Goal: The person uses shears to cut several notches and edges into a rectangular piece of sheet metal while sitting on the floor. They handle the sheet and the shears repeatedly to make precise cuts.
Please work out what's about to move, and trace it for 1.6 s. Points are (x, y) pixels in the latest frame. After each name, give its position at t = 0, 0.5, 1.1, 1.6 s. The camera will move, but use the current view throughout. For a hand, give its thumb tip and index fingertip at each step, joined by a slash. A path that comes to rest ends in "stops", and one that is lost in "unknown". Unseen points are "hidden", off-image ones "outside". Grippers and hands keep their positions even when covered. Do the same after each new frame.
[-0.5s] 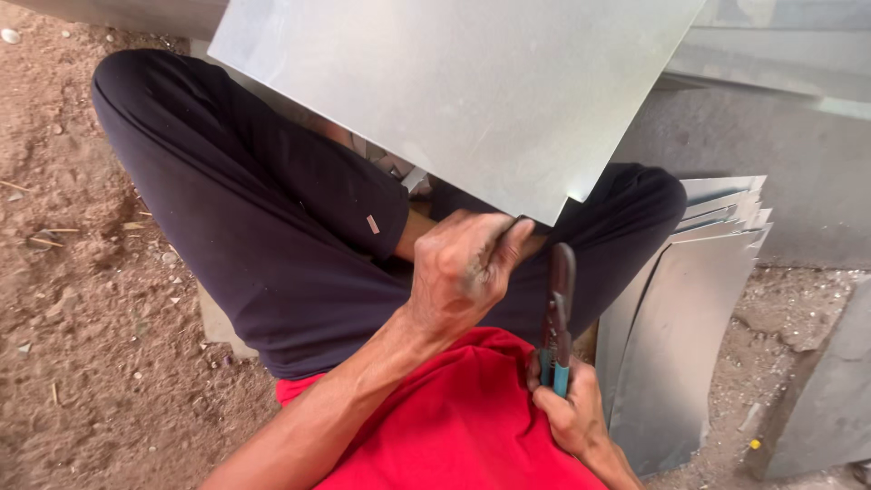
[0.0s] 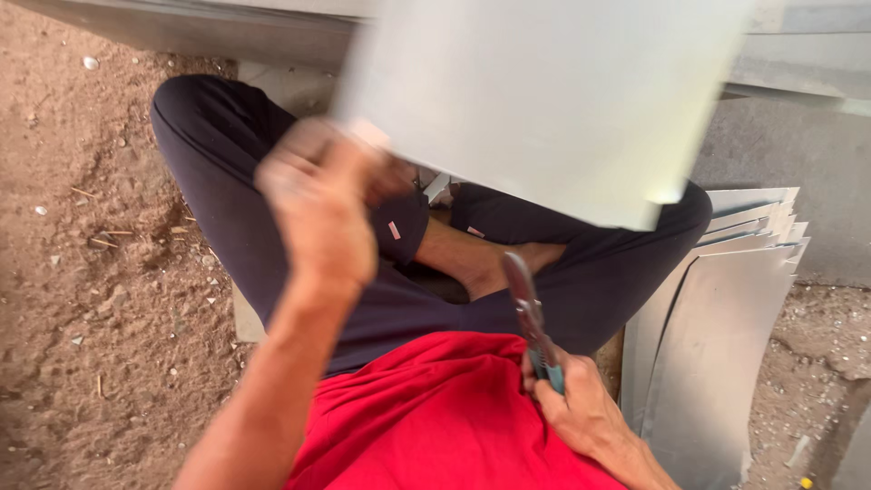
notched rectangular metal sheet: (544, 88) (597, 101) (628, 93) (727, 148)
metal shears with teal handles: (535, 331) (482, 283) (563, 312) (605, 350)
left hand: (365, 126)/(373, 126) (423, 202)/(411, 189) (433, 96)/(465, 110) (534, 118)/(534, 127)
right hand: (541, 379)/(528, 370) (498, 365)/(473, 307) (583, 366)/(596, 341) (752, 340)/(754, 336)

